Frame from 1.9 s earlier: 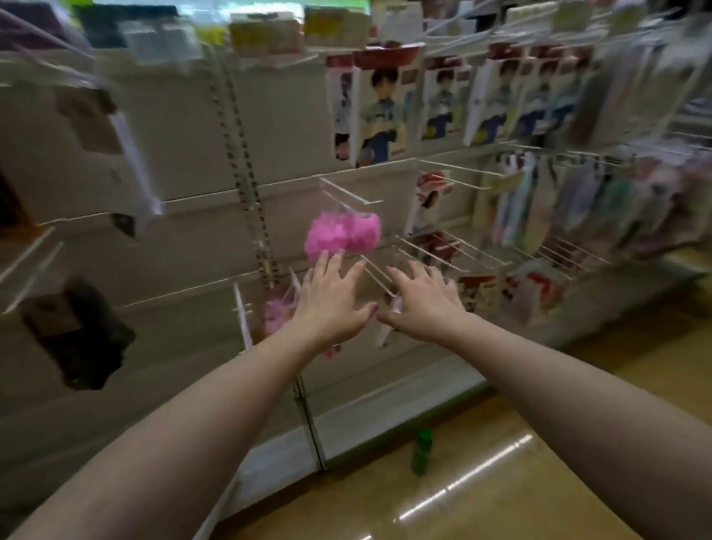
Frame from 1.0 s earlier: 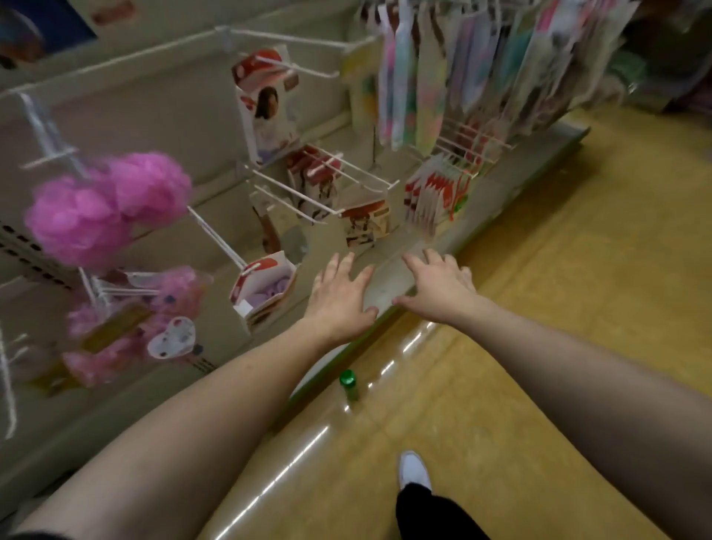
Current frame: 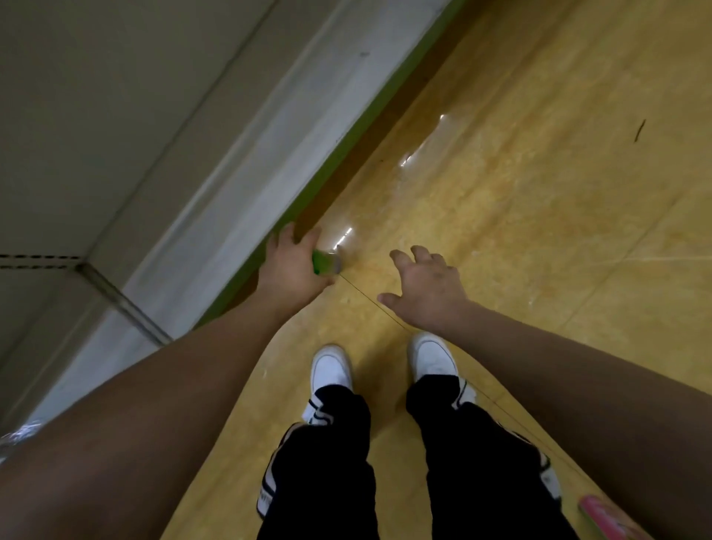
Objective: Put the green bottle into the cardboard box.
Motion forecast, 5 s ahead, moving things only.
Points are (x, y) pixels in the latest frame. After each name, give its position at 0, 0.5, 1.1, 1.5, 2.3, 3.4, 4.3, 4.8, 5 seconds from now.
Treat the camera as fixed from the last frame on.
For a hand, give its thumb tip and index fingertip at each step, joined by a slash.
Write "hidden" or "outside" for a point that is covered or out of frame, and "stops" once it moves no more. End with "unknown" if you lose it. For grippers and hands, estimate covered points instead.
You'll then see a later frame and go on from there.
green spray bottle: (325, 263) (332, 264) (397, 27) hidden hidden hidden hidden outside outside
left hand: (337, 282)/(315, 227) (322, 279)/(330, 255) unknown

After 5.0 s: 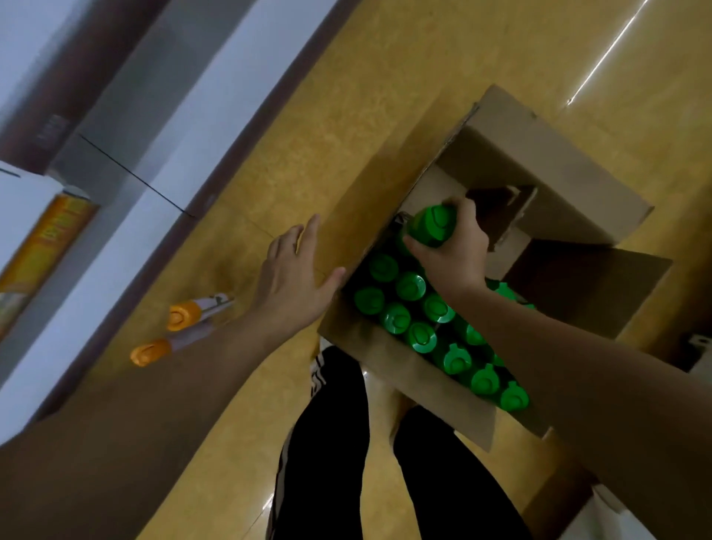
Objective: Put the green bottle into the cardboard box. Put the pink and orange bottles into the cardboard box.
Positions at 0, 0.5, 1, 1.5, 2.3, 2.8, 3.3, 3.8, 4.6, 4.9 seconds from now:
green spray bottle: (428, 226) (406, 234) (404, 237) (409, 248) stops
left hand: (342, 263)/(312, 210) (322, 257)/(295, 231) (316, 270)/(288, 244) (252, 341)/(194, 299) (159, 478)/(86, 457) (219, 415)/(168, 395) (216, 383)/(203, 364) (203, 396)/(199, 374) unknown
right hand: (407, 237)/(444, 204) (397, 250)/(415, 223) (396, 250)/(414, 222) (377, 281)/(392, 232) (186, 437)/(164, 386) (221, 391)/(203, 359) (232, 360)/(214, 343) (227, 363)/(208, 345) unknown

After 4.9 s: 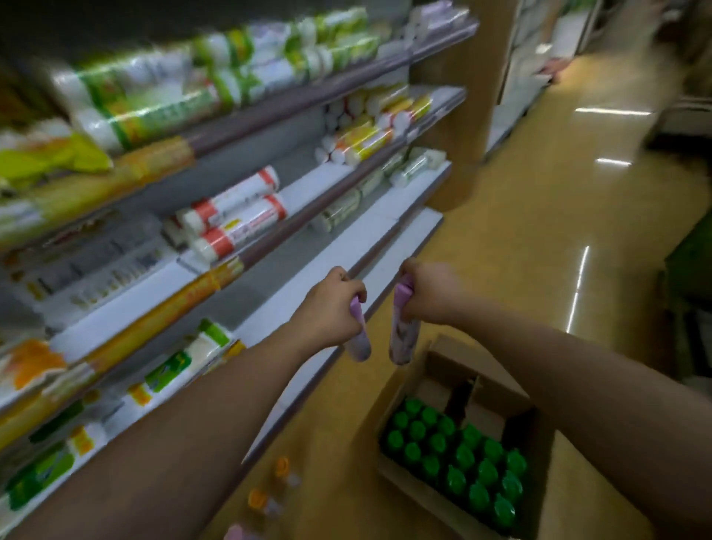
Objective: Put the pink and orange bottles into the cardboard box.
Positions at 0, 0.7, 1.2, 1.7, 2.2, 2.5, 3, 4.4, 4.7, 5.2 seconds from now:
purple-capped spray bottle: (357, 331) (471, 270) (456, 288) (441, 376) (440, 396) stops
purple-capped spray bottle: (404, 325) (510, 285) (474, 304) (455, 383) (450, 403) (451, 407) stops
left hand: (356, 323)/(364, 305) (471, 258)/(477, 242) (452, 294)/(459, 288) (438, 382)/(445, 375) (439, 406)/(443, 394) (442, 411)/(447, 399) (444, 395)/(452, 371) (404, 197)/(402, 147) (354, 208)/(336, 151) (206, 321)/(141, 258)
right hand: (404, 301)/(401, 281) (512, 267)/(515, 248) (480, 295)/(486, 288) (452, 388)/(456, 377) (450, 408)/(452, 404) (450, 411)/(454, 402) (457, 403)/(464, 385) (429, 201)/(431, 141) (392, 205)/(380, 140) (264, 301)/(212, 233)

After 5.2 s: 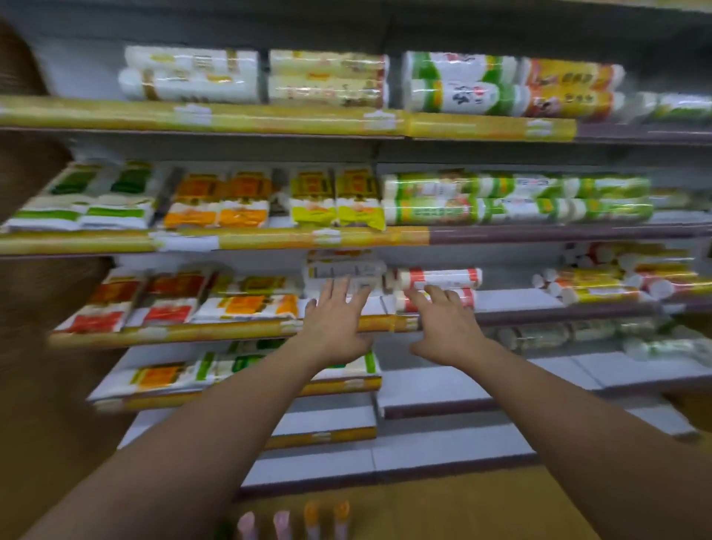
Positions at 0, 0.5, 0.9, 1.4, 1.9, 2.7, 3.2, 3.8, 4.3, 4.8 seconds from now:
orange-capped spray bottle: (311, 520) (311, 520) (311, 520) (311, 520) (316, 519) (320, 457) (363, 354) (556, 323) (661, 367) (669, 438)
orange-capped spray bottle: (343, 519) (343, 519) (343, 519) (343, 519) (336, 518) (341, 465) (405, 381) (618, 363) (706, 421) (690, 486)
left hand: (372, 335)/(367, 283) (273, 365)/(264, 324) (277, 411)/(277, 385) (308, 500)/(305, 473) (313, 526)/(318, 502) (316, 464)/(325, 447) (375, 341)/(381, 332) (580, 305)/(581, 289) (700, 370)/outside (679, 455)/outside
right hand: (409, 347)/(407, 289) (297, 376)/(300, 331) (304, 422)/(309, 385) (333, 496)/(337, 467) (333, 527)/(335, 503) (345, 464)/(344, 458) (407, 359)/(416, 354) (615, 318)/(645, 314) (711, 384)/outside (704, 479)/outside

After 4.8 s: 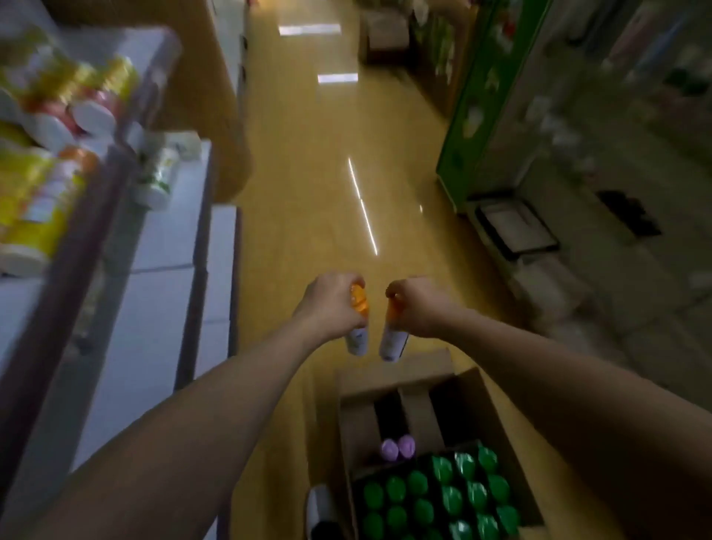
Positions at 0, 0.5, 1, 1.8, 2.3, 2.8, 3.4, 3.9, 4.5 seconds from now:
orange-capped spray bottle: (357, 321) (372, 399) (387, 430) stops
orange-capped spray bottle: (394, 331) (390, 401) (396, 427) (399, 429) stops
left hand: (370, 320)/(365, 282) (374, 408)/(373, 391) (390, 441)/(387, 422) (392, 447)/(380, 415) (391, 442)/(376, 402) (398, 356)/(381, 321) (478, 364)/(372, 266) unknown
right hand: (393, 315)/(392, 299) (392, 404)/(391, 388) (403, 434)/(394, 427) (402, 442)/(397, 412) (406, 439)/(404, 407) (409, 355)/(407, 317) (486, 301)/(455, 189) unknown

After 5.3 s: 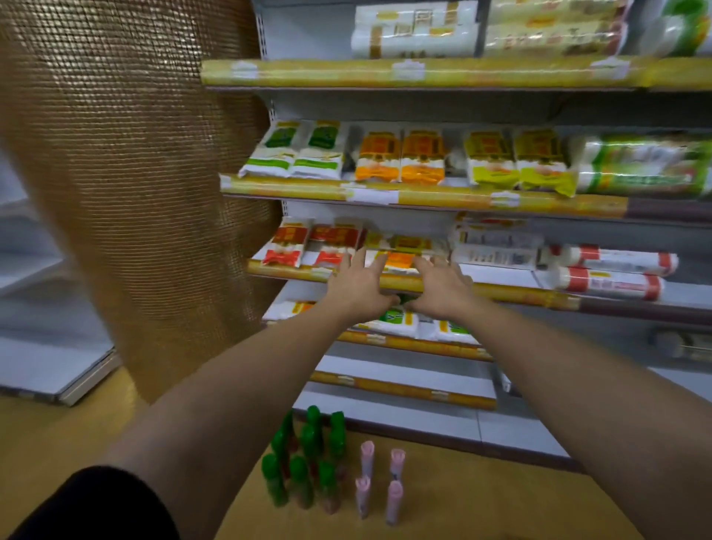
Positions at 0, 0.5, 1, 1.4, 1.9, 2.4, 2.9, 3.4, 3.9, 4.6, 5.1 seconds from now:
pink-capped spray bottle: (363, 495) (363, 495) (363, 495) (363, 495) (368, 487) (394, 414) (501, 300) outside outside outside outside
pink-capped spray bottle: (394, 501) (394, 501) (394, 501) (394, 501) (391, 491) (416, 437) (540, 333) outside outside outside outside
left hand: (400, 293)/(382, 250) (365, 375)/(359, 344) (381, 463)/(374, 439) (374, 503)/(371, 476) (360, 485)/(373, 477) (392, 399)/(399, 394) (516, 275)/(528, 254) outside outside outside outside
right hand: (398, 303)/(412, 262) (371, 384)/(385, 355) (387, 464)/(396, 445) (385, 504)/(388, 484) (396, 491)/(391, 480) (418, 426)/(419, 416) (553, 303)/(560, 288) outside outside outside outside

